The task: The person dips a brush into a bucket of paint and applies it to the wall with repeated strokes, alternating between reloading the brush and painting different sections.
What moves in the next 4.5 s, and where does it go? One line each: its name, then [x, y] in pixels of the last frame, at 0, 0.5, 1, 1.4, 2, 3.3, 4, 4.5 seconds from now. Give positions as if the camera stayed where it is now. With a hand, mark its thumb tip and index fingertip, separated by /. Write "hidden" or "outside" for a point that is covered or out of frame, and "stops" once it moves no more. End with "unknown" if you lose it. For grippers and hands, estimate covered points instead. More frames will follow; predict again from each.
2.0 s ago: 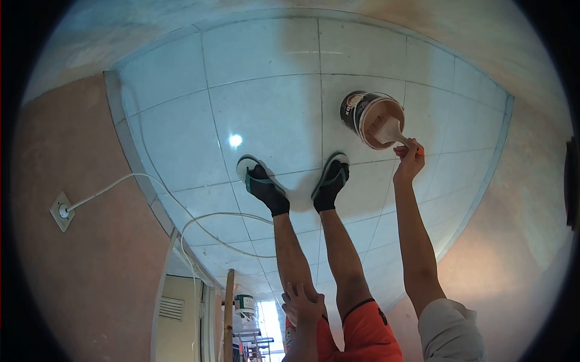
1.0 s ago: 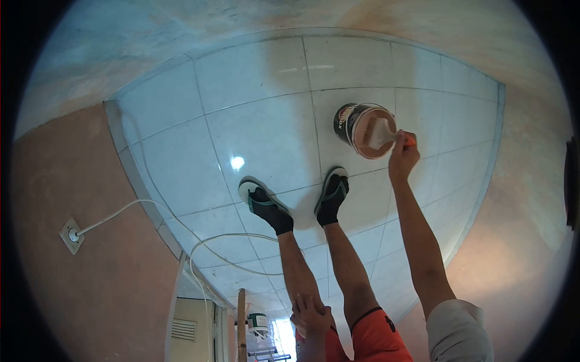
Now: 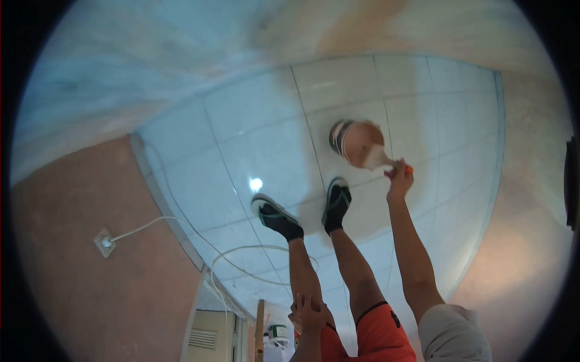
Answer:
wide paintbrush with orange-tipped handle: [383, 160] [509, 230] hidden hidden hidden hidden hidden hidden
left hand: [321, 305]/[309, 297] [307, 294]/[298, 287] [270, 313]/[266, 307] [260, 319]/[258, 315] [218, 317]/[221, 315] [168, 191]/[168, 187] stops
right hand: [402, 160]/[397, 163] [525, 228]/[514, 234] unknown

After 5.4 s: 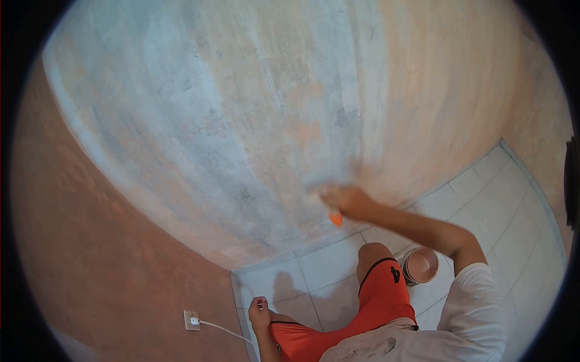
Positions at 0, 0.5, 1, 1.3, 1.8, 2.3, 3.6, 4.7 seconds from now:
wide paintbrush with orange-tipped handle: [325, 202] [299, 72] [312, 142] [281, 34] [320, 141] [323, 177] [319, 130] [330, 216]
right hand: [334, 204]/[323, 198] [308, 90]/[298, 78] [318, 146]/[307, 133] [298, 48]/[283, 32] [319, 146]/[318, 139] [331, 186]/[316, 178] [329, 144]/[315, 129] [335, 217]/[324, 209]

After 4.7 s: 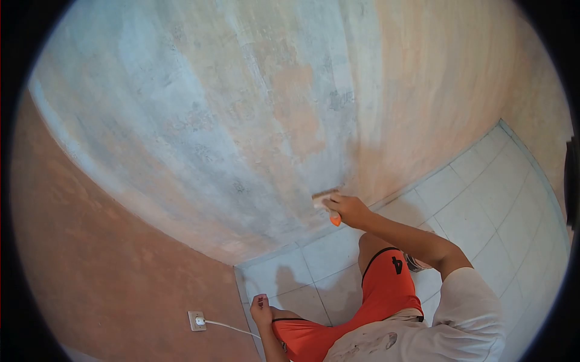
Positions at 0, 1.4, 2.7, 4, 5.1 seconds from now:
wide paintbrush with orange-tipped handle: [329, 205] [323, 174] [318, 158] [319, 158] [329, 213]
right hand: [334, 207]/[323, 198] [332, 186]/[319, 177] [329, 174]/[317, 153] [330, 169]/[317, 152] [334, 214]/[325, 207]

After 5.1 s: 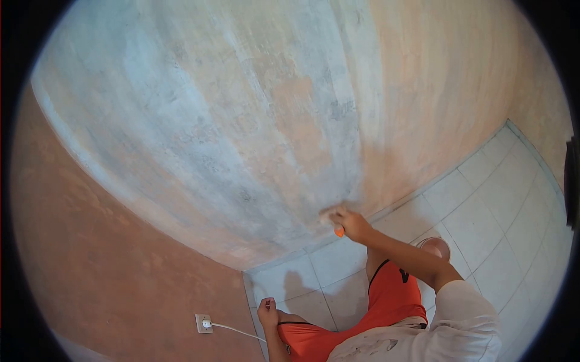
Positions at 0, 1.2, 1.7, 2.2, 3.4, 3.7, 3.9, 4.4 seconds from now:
wide paintbrush with orange-tipped handle: [333, 220] [329, 101] [345, 193] [327, 97] [343, 202] [335, 191] [349, 229] [331, 182]
left hand: [272, 300]/[272, 300] [273, 298]/[273, 298] [272, 297]/[273, 297] [273, 297]/[273, 296] [286, 311]/[282, 308] [290, 311]/[285, 308] [294, 309]/[290, 305] [283, 300]/[279, 297]
right hand: [339, 222]/[329, 215] [340, 114]/[325, 97] [353, 192]/[342, 186] [340, 116]/[324, 97] [342, 206]/[340, 203] [335, 203]/[335, 199] [342, 228]/[342, 226] [333, 195]/[333, 189]

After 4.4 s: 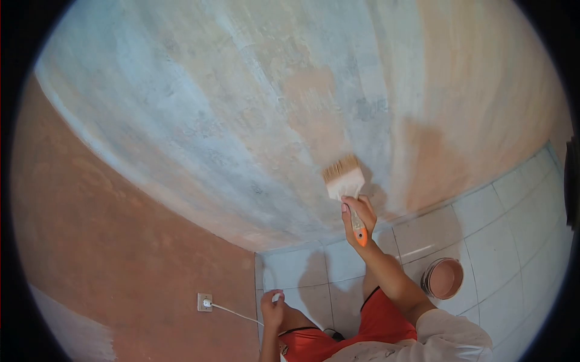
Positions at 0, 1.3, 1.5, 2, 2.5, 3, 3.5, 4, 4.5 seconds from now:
wide paintbrush with orange-tipped handle: [348, 192] [357, 210] [343, 194] [355, 215] [357, 235] [353, 191] [362, 218] [358, 238] [349, 196]
left hand: [282, 295]/[280, 291] [338, 276]/[339, 272] [330, 276]/[332, 272] [322, 273]/[324, 269] [324, 274]/[325, 270] unknown
right hand: [348, 207]/[348, 201] [355, 208]/[354, 206] [342, 201]/[341, 196] [357, 212]/[355, 212] [358, 232]/[356, 232] [354, 197]/[350, 193] [361, 216]/[359, 216] [358, 234]/[356, 235] [349, 201]/[346, 197]

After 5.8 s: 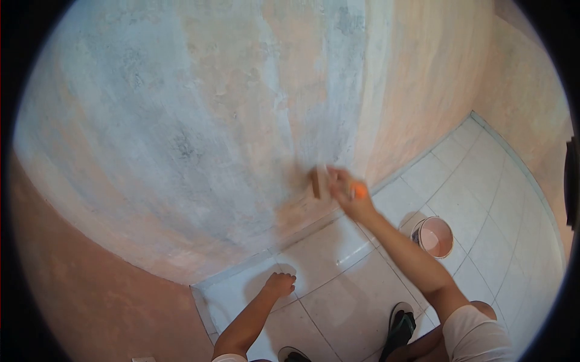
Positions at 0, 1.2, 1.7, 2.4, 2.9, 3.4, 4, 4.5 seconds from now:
wide paintbrush with orange-tipped handle: [333, 185] [332, 185] [446, 207] [443, 232] [440, 234] [438, 235] [460, 241] [459, 238]
left hand: [292, 289]/[291, 284] [289, 290]/[287, 285] [290, 293]/[292, 286] [279, 309]/[276, 308] stops
right hand: [331, 187]/[330, 172] [332, 188]/[327, 185] [446, 205]/[445, 200] [445, 231]/[445, 231] [441, 231]/[441, 231] [439, 232]/[440, 232] [468, 236]/[463, 237] [462, 236]/[461, 234]

